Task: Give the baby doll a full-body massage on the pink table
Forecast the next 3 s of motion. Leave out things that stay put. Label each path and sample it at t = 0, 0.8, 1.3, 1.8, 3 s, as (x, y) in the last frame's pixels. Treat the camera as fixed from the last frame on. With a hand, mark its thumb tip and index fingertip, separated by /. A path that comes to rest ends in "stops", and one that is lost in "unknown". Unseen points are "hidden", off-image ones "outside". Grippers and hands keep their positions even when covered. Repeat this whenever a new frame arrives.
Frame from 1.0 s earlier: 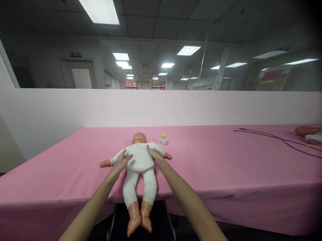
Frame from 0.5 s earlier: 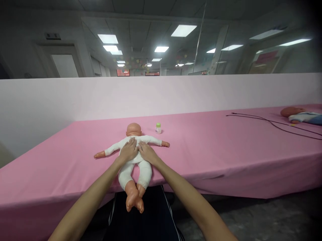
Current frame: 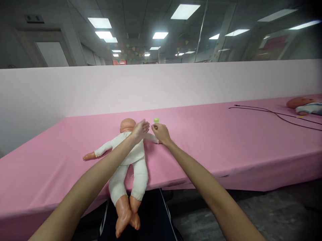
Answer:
left hand: (144, 121)/(148, 122) (142, 112)/(153, 115) (124, 154)/(144, 146) (111, 187)/(132, 164) (123, 138)/(125, 140)
right hand: (153, 127)/(151, 130) (150, 122)/(151, 117) unknown

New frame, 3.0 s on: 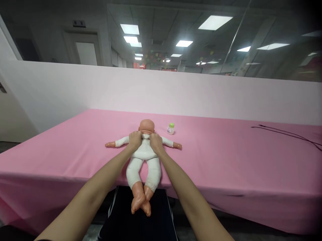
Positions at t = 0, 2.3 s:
left hand: (140, 135)/(141, 138) (140, 151)/(138, 154)
right hand: (151, 137)/(150, 139) (144, 151)/(143, 154)

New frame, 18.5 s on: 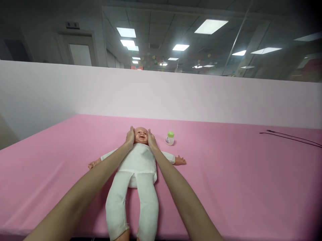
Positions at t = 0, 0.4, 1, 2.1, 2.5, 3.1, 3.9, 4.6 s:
left hand: (134, 124)/(138, 130) (140, 130)/(140, 132) (138, 130)/(139, 132) (143, 141)/(136, 129) (137, 136)/(134, 131) (138, 138)/(134, 131) (124, 153)/(124, 149) (103, 152)/(102, 145)

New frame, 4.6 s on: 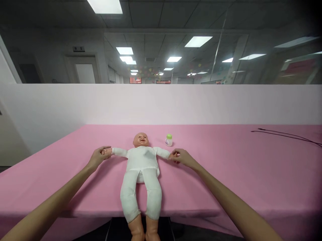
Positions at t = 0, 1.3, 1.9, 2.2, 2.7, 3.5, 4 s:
left hand: (114, 153)/(112, 149) (116, 145)/(115, 147) (127, 153)/(126, 153) (110, 153)/(108, 155) (134, 162)/(136, 164) (118, 149)/(116, 151) (131, 158)/(131, 159)
right hand: (170, 158)/(174, 156) (166, 146)/(170, 148) (160, 153)/(163, 153) (172, 150)/(175, 156) (149, 167)/(149, 168) (165, 151)/(169, 152) (153, 161)/(153, 160)

